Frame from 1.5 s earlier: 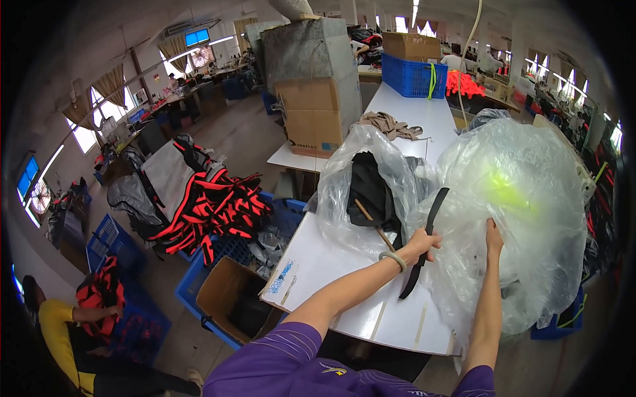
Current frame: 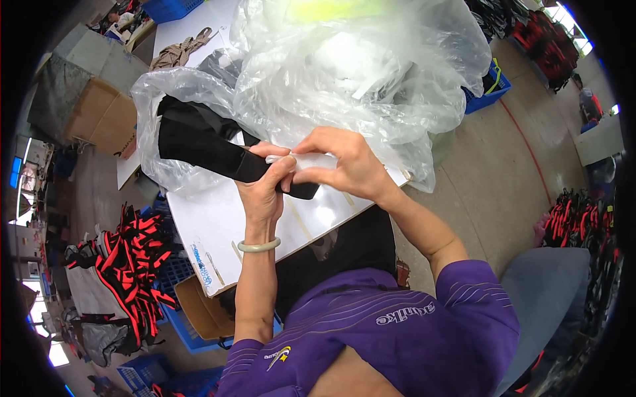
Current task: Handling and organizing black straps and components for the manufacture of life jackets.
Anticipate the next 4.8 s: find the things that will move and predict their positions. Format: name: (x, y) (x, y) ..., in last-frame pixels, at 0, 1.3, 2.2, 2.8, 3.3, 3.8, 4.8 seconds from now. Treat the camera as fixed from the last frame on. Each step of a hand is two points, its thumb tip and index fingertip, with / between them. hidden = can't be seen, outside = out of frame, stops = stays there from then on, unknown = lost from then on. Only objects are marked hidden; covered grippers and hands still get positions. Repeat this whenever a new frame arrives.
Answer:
black fabric strap: (248, 167) (225, 204) (231, 210) (224, 214) (251, 221) (267, 222) (307, 201)
white foam insert: (306, 162) (278, 205) hidden hidden hidden hidden hidden
left hand: (287, 159)/(280, 151) (198, 186)/(225, 191) (197, 192)/(222, 198) (188, 200)/(213, 204) (284, 211)/(262, 219) (304, 214)/(278, 218) (327, 228)/(319, 198)
right hand: (297, 183)/(299, 151) (279, 213)/(283, 201) (261, 218)/(259, 211) (279, 242)/(259, 218) (298, 241)/(298, 234) (302, 241)/(299, 234) (345, 193)/(340, 185)

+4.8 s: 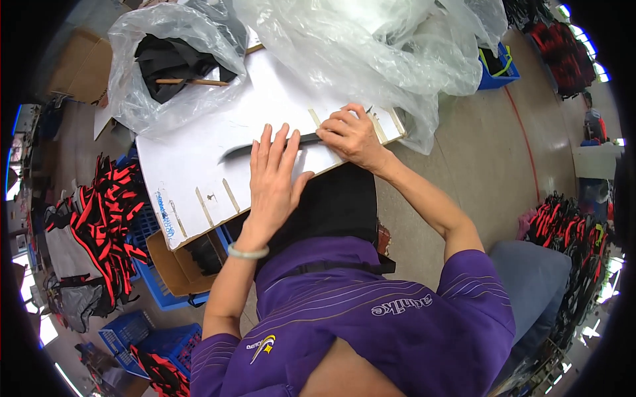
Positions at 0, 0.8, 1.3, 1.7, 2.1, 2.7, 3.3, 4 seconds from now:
black fabric strap: (283, 144) (302, 152) (299, 157) (297, 159) (299, 156) (302, 153) (301, 154) (298, 161)
left hand: (304, 178)/(296, 141) (324, 182)/(322, 148) (326, 174)/(322, 147) (324, 174)/(322, 148) (321, 176)/(321, 149) (317, 178)/(319, 149) (322, 175)/(323, 148) (316, 178)/(319, 156)
right hand: (328, 139)/(324, 130) (350, 166)/(340, 141) (356, 158)/(342, 139) (358, 156)/(343, 140) (356, 155)/(342, 141) (379, 116)/(377, 107) (376, 126)/(378, 115) (383, 123)/(383, 117)

